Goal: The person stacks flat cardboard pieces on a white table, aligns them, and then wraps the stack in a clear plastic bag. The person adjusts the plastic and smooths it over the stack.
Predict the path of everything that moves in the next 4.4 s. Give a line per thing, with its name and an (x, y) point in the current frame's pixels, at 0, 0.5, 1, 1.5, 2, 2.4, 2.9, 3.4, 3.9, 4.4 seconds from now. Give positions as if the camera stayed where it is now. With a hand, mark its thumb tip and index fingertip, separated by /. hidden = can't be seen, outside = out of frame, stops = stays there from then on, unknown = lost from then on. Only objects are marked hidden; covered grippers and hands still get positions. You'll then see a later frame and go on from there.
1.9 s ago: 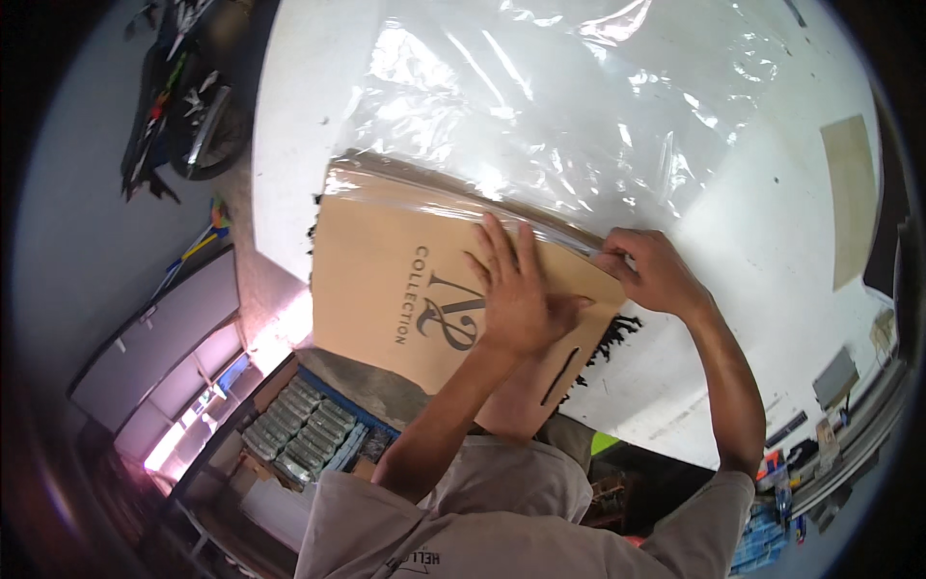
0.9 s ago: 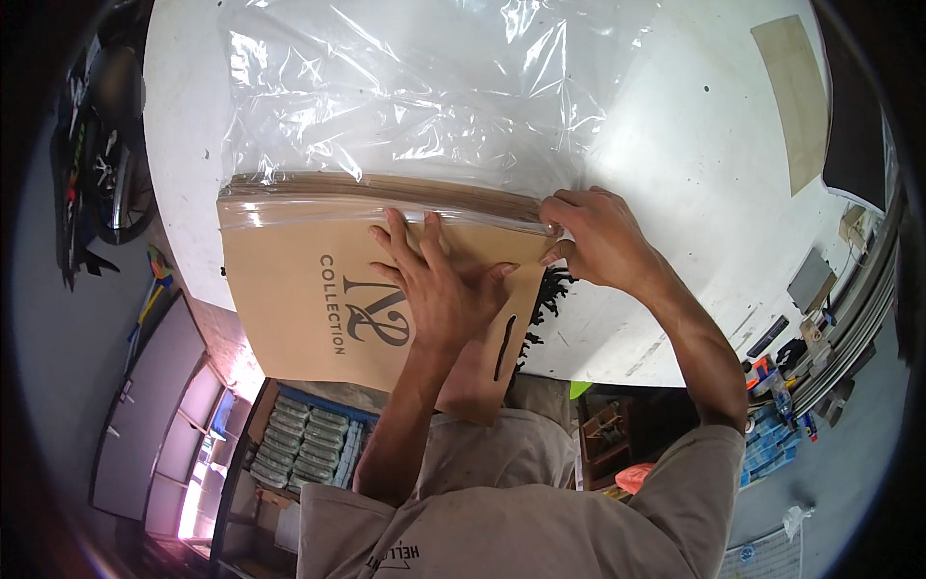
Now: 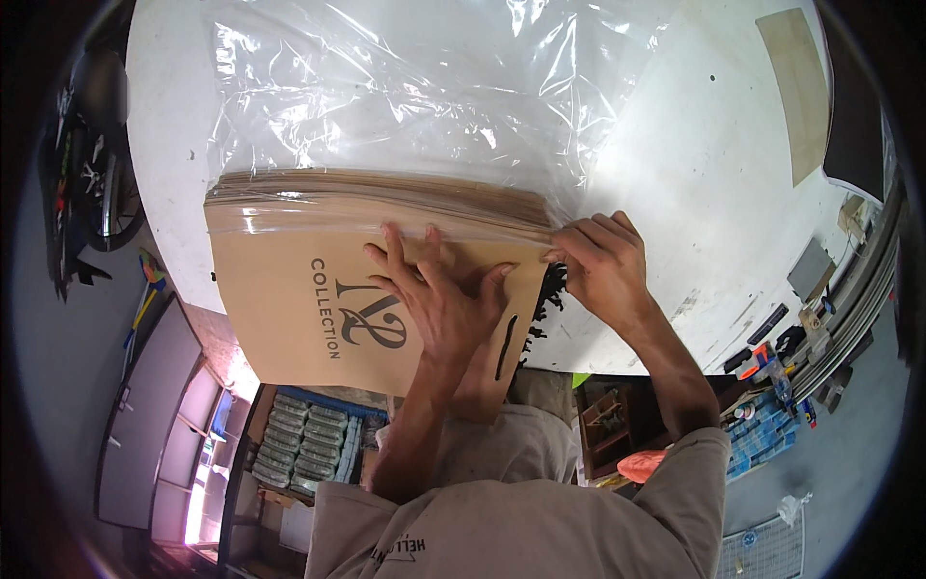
clear plastic bag: (408, 90) (417, 94) (407, 89) (403, 94) (410, 90) (408, 91) (408, 94) (409, 88) (413, 74) (417, 72)
left hand: (506, 269)/(426, 225) (497, 275)/(426, 239) (199, 216)/(206, 207) (213, 227)/(229, 206) (187, 226)/(214, 211) (183, 232)/(202, 215) (184, 234)/(208, 216) (182, 233)/(196, 217) (182, 233)/(198, 215) (178, 233)/(208, 212)
right hand: (569, 253)/(563, 249) (556, 264)/(555, 255) (544, 248)/(561, 241) (562, 259)/(555, 244) (537, 268)/(539, 244) (539, 279)/(521, 263) (534, 269)/(539, 235) (530, 274)/(528, 236) (525, 277)/(531, 235) (529, 286)/(530, 246)

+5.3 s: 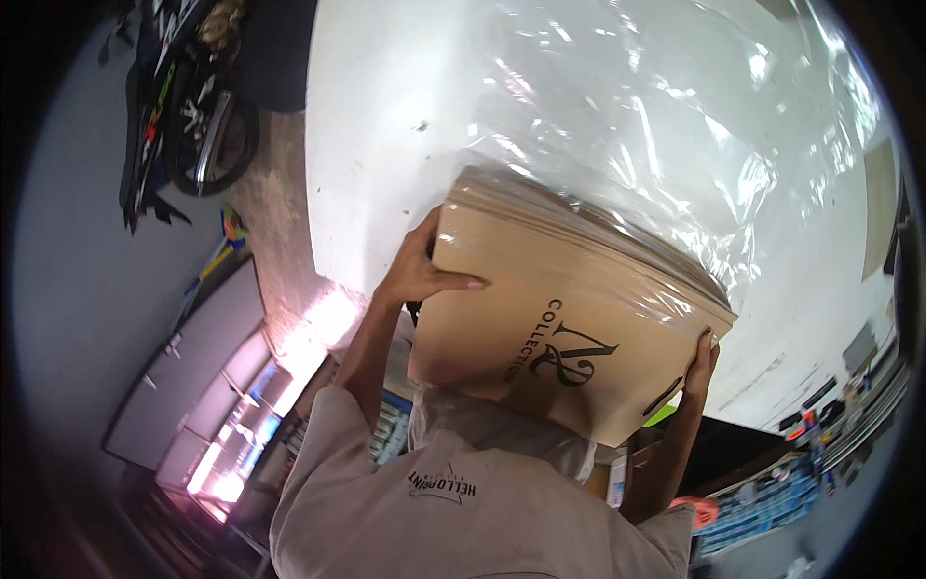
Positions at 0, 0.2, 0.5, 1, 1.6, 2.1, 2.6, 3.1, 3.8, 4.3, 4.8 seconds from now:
clear plastic bag: (658, 127) (669, 113) (686, 114) (670, 109) (676, 126) (654, 122) (655, 123) (656, 121) (632, 147) (645, 154) (656, 147)
left hand: (481, 286)/(464, 205) (470, 296)/(464, 220) (481, 295)/(471, 228) (478, 186)/(477, 170) (485, 217)/(475, 204) (483, 211)/(473, 178) (466, 212)/(466, 193) (463, 203)/(458, 200) (463, 200)/(452, 180) (425, 198)/(436, 196) (431, 194)/(435, 176)
right hand: (707, 331)/(701, 316) (717, 332)/(700, 319) (731, 320)/(716, 305) (754, 308)/(735, 288) (725, 328)/(721, 311) (721, 323)/(716, 305) (716, 311)/(716, 299) (715, 310)/(716, 299) (728, 320)/(714, 302) (711, 335)/(703, 312) (707, 327)/(696, 318)

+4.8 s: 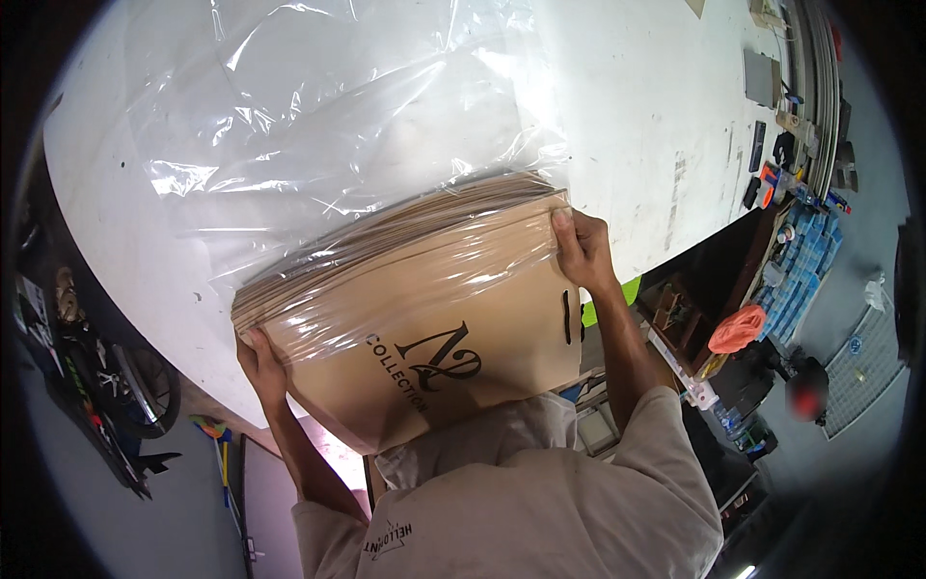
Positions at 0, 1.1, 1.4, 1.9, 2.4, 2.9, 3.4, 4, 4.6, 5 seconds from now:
clear plastic bag: (354, 123) (344, 112) (342, 111) (352, 113) (346, 140) (331, 135) (320, 109) (336, 116) (349, 116) (351, 115)
left hand: (251, 327)/(250, 307) (240, 332)/(247, 316) (242, 327)/(242, 312) (241, 331)/(242, 315) (249, 342)/(260, 328) (258, 322)/(255, 293) (273, 334)/(278, 311) (263, 310)/(269, 289) (256, 350)/(248, 315) (248, 347)/(242, 317)
right hand: (555, 213)/(544, 210) (547, 212)/(547, 215) (538, 204)/(542, 212) (554, 222)/(549, 225) (537, 208)/(529, 193) (561, 205)/(549, 189) (562, 203)/(557, 185) (575, 191)/(555, 175) (553, 217)/(532, 194) (555, 211)/(536, 185)

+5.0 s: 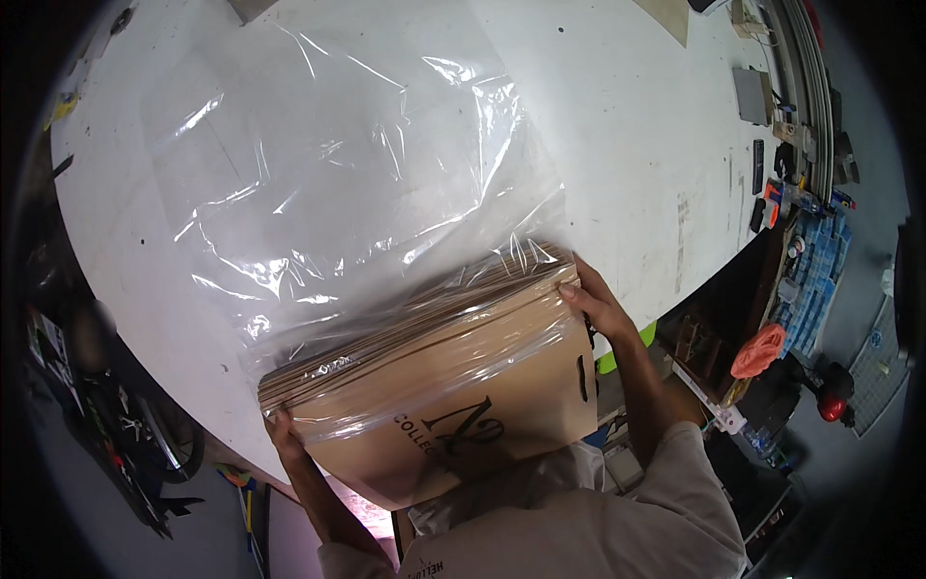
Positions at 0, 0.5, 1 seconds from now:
clear plastic bag: (362, 195) (354, 200) (348, 216)
left hand: (278, 413)/(271, 383) (261, 404)/(277, 381) (287, 379)/(302, 370)
right hand: (564, 281)/(545, 253) (565, 272)/(543, 256) (595, 260)/(588, 237)

